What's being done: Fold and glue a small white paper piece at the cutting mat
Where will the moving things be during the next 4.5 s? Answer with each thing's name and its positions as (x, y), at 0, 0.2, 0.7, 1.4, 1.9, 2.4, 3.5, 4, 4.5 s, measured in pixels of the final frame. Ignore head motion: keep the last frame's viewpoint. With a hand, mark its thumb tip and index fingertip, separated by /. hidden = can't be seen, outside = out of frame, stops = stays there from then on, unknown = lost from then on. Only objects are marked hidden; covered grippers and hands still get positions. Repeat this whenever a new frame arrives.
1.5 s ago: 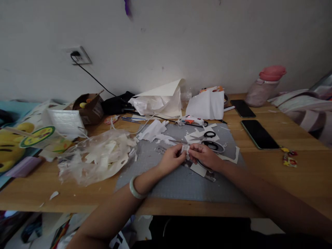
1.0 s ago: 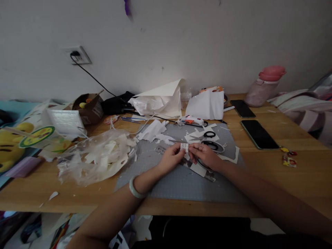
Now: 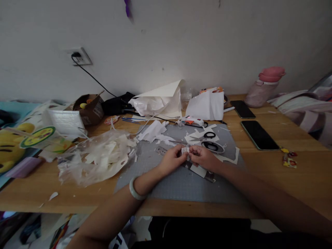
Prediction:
left hand: (187, 153)/(186, 155) (187, 152)/(185, 155) (187, 149)/(185, 153) (189, 149)/(185, 153) (188, 149)/(185, 154) (188, 150)/(185, 155) (190, 154)/(187, 158) (185, 146)/(184, 152) (186, 148)/(184, 153)
right hand: (186, 156)/(189, 158) (186, 153)/(189, 157) (187, 151)/(190, 157) (193, 143)/(191, 146) (189, 148)/(190, 153) (189, 149)/(189, 153) (189, 154)/(190, 156) (190, 157)/(192, 157) (188, 152)/(191, 157)

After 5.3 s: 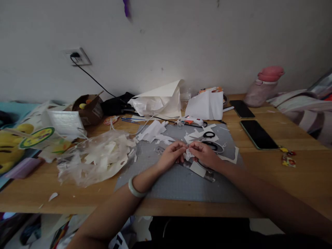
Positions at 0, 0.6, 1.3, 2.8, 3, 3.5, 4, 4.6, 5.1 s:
small white paper square: hidden hidden hidden hidden (184, 146) (180, 140) (180, 144) (180, 149) (178, 150)
left hand: (188, 148)/(186, 149) (189, 152)/(186, 156) (186, 146)/(185, 152) (191, 154)/(185, 155) (187, 148)/(183, 153) (183, 142)/(179, 149) (181, 141)/(181, 150) (182, 152)/(179, 146) (181, 157)/(177, 146)
right hand: (188, 149)/(190, 152) (188, 152)/(190, 155) (189, 146)/(191, 151) (188, 148)/(190, 153) (188, 148)/(189, 152) (187, 158)/(187, 156) (190, 153)/(188, 154) (190, 148)/(188, 147) (193, 149)/(186, 149)

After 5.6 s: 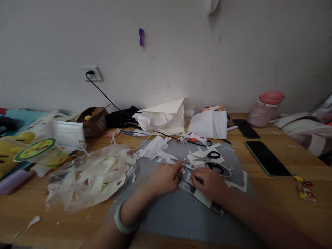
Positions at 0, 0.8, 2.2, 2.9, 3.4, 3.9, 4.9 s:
cut white paper scrap: (155, 147) (157, 143) (157, 143) (161, 143) (160, 144) (170, 149) (169, 151)
left hand: (175, 176)/(181, 175) (164, 153)/(162, 147) (154, 150)/(159, 147) (159, 151)/(163, 141) (160, 148)/(163, 143) (173, 161)/(178, 151) (174, 168)/(179, 150)
right hand: (192, 177)/(191, 182) (193, 177)/(189, 179) (192, 178)/(190, 181) (192, 178)/(190, 182) (192, 178)/(190, 181) (195, 171)/(192, 170) (199, 182)/(197, 175)

